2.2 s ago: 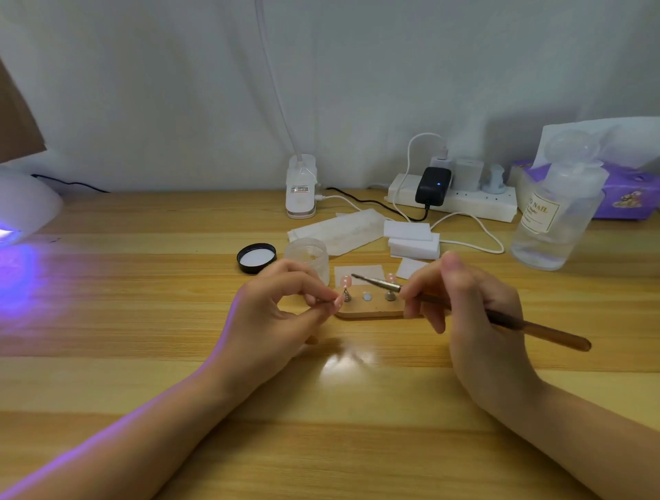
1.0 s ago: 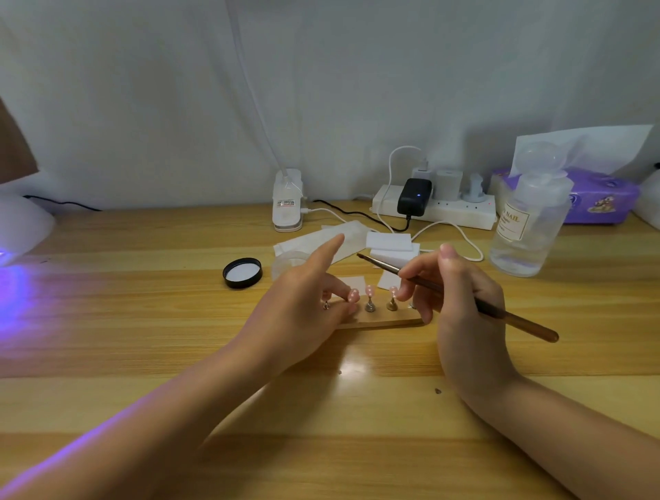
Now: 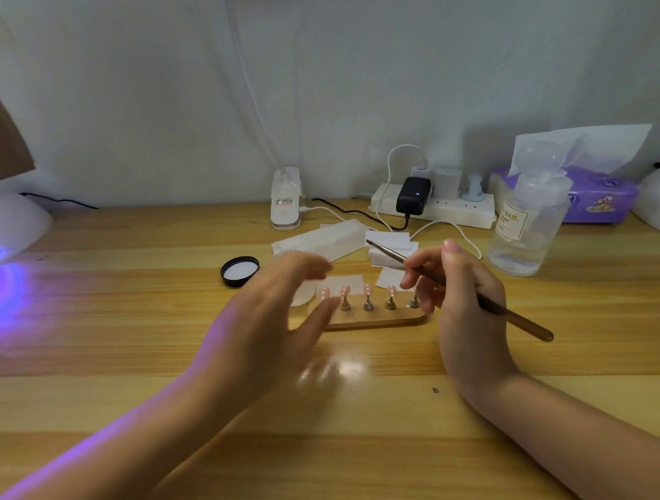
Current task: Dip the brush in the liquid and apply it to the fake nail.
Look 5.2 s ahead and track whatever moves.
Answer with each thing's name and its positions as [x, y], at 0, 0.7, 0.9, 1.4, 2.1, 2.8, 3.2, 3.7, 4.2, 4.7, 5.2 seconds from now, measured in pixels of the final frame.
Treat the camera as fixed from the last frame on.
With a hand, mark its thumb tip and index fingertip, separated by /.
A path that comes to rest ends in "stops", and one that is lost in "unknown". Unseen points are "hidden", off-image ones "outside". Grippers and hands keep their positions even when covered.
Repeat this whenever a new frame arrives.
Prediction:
brown nail brush: [460, 290] [461, 284] [453, 289] [429, 292] [320, 216] [298, 226] [304, 220] [347, 208] [360, 218] [386, 211] [433, 321]
pink fake nail on metal stand: [325, 296] [325, 296] [324, 298] [244, 254] [253, 270] [254, 264] [256, 265] [266, 270] [268, 270] [280, 280] [313, 304]
left hand: [348, 299]/[339, 270] [329, 306]/[331, 294] [330, 304]/[334, 302] [267, 256]/[253, 254] [265, 278]/[269, 271] [263, 272]/[266, 260] [262, 275]/[268, 260] [271, 279]/[276, 268] [272, 279]/[277, 269] [282, 290]/[292, 275] [312, 314]/[328, 304]
right hand: [443, 243]/[403, 268] [446, 241]/[408, 261] [433, 245]/[398, 268] [390, 252]/[372, 270] [269, 228]/[298, 236] [258, 241]/[285, 245] [262, 232]/[288, 239] [313, 190]/[329, 211] [330, 202]/[343, 219] [355, 181]/[361, 209] [384, 271]/[366, 298]

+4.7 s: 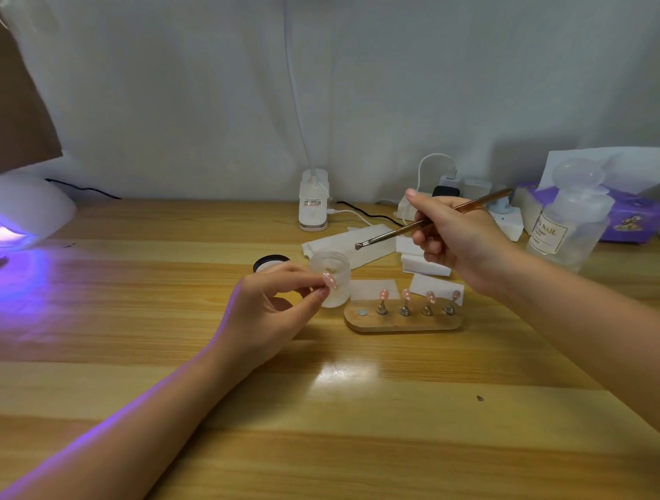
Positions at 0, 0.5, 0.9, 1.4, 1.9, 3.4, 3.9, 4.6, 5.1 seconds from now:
brown nail brush: [433, 219] [496, 329] [469, 338] [489, 341] [490, 344] [474, 340] [485, 334] [474, 365] [470, 360]
pink fake nail on metal stand: [329, 280] [360, 306] [360, 311] [361, 311] [360, 309] [359, 310] stops
left hand: [327, 291]/[340, 276] [355, 316]/[374, 307] [354, 320]/[375, 312] [355, 319]/[374, 312] [356, 318]/[372, 306] [358, 317]/[373, 306] [365, 319]/[365, 315] stops
right hand: [403, 187]/[409, 215] [447, 277]/[422, 304] [427, 289]/[397, 311] [446, 285]/[410, 323] [453, 287]/[413, 331] [437, 298]/[392, 326] [443, 287]/[421, 296] [434, 306]/[395, 345] [433, 303]/[393, 338]

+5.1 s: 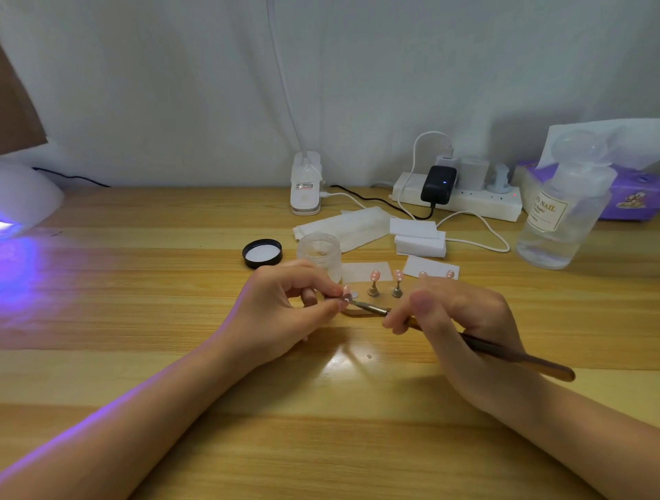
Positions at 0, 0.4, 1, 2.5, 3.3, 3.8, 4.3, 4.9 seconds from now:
brown nail brush: [460, 337] [450, 331] [450, 340] [450, 323] [469, 342] [462, 331] stops
right hand: [421, 278]/[381, 317] [411, 278]/[378, 308] [399, 284]/[376, 318] [421, 272]/[378, 308] [421, 279]/[387, 325] [423, 272]/[384, 308] [422, 276]/[385, 312] [428, 273]/[389, 316]

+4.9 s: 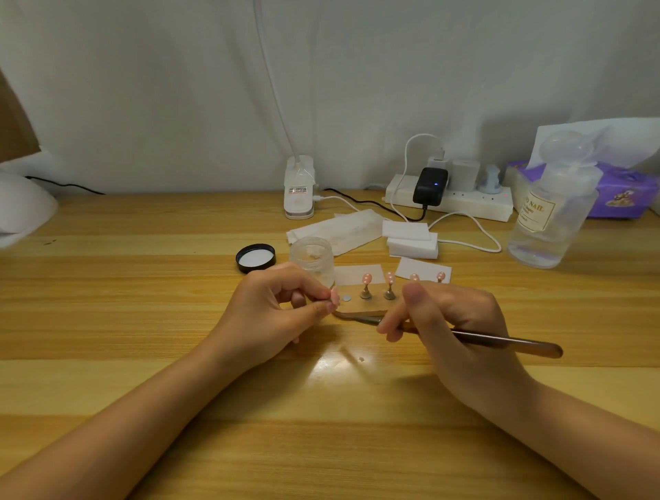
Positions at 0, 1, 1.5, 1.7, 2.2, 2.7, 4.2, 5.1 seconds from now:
brown nail brush: [452, 334] [434, 331] [436, 326] [438, 333] [447, 308] [432, 322] [487, 279] [470, 317]
pink fake nail on metal stand: [334, 298] [333, 298] [332, 297] [333, 297] [332, 285] [336, 289] [348, 285] [348, 287]
left hand: [341, 303]/[339, 301] [338, 308]/[336, 300] [339, 305]/[341, 300] [340, 305]/[343, 300] [337, 301]/[350, 286] [338, 299]/[357, 288] [353, 296]/[359, 287] [350, 295]/[347, 277]
right hand: [414, 277]/[378, 320] [391, 282]/[363, 309] [397, 276]/[366, 311] [395, 285]/[365, 319] [405, 276]/[388, 273] [393, 280]/[365, 301] [476, 283]/[450, 260] [455, 292]/[429, 283]

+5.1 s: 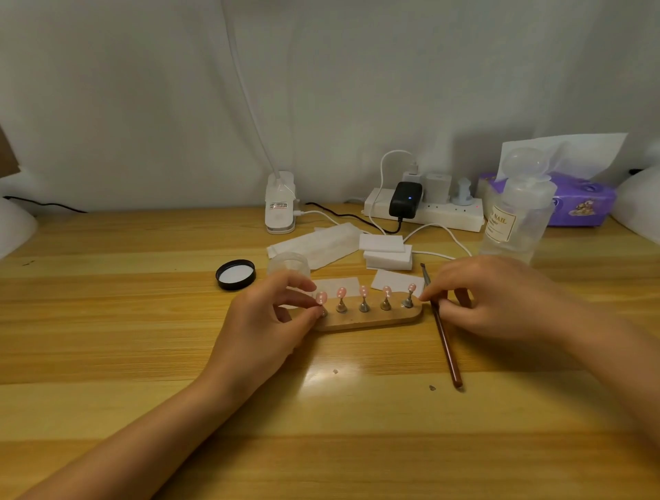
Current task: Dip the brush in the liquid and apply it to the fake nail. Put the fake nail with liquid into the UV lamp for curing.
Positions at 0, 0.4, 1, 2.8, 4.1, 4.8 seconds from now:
wooden nail holder with pink fake nails: [364, 314] [364, 314] [364, 315] outside hidden outside
pink fake nail on metal stand: [341, 299] [341, 299] [341, 299] outside hidden hidden
pink fake nail on metal stand: [322, 302] [323, 300] [323, 300] outside hidden hidden
left hand: [323, 309]/[319, 293] [328, 317]/[325, 305] [350, 334]/[345, 338] outside [649, 280]/outside [642, 285]/outside
right hand: [425, 303]/[401, 294] [415, 306]/[399, 279] [396, 323]/[383, 286] outside unknown

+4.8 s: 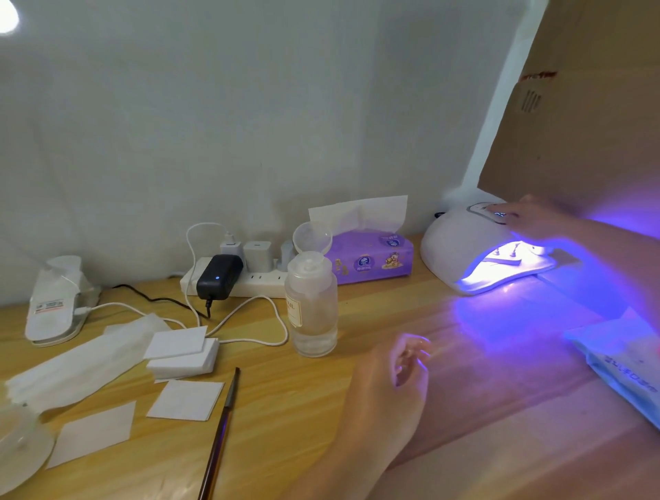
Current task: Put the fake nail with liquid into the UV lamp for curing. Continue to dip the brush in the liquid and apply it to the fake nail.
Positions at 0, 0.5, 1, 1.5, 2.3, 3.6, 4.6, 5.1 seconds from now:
brown nail brush: [220, 438] [220, 438] [220, 438] [220, 438] [218, 453] outside outside outside
left hand: [414, 355]/[443, 345] [414, 357]/[444, 349] [410, 347]/[436, 341] [365, 416]/[360, 425] outside outside outside outside
right hand: [498, 218]/[482, 209] [497, 217]/[483, 206] [498, 199]/[494, 180] [342, 221]/[324, 251] [209, 419]/[200, 404] outside outside outside

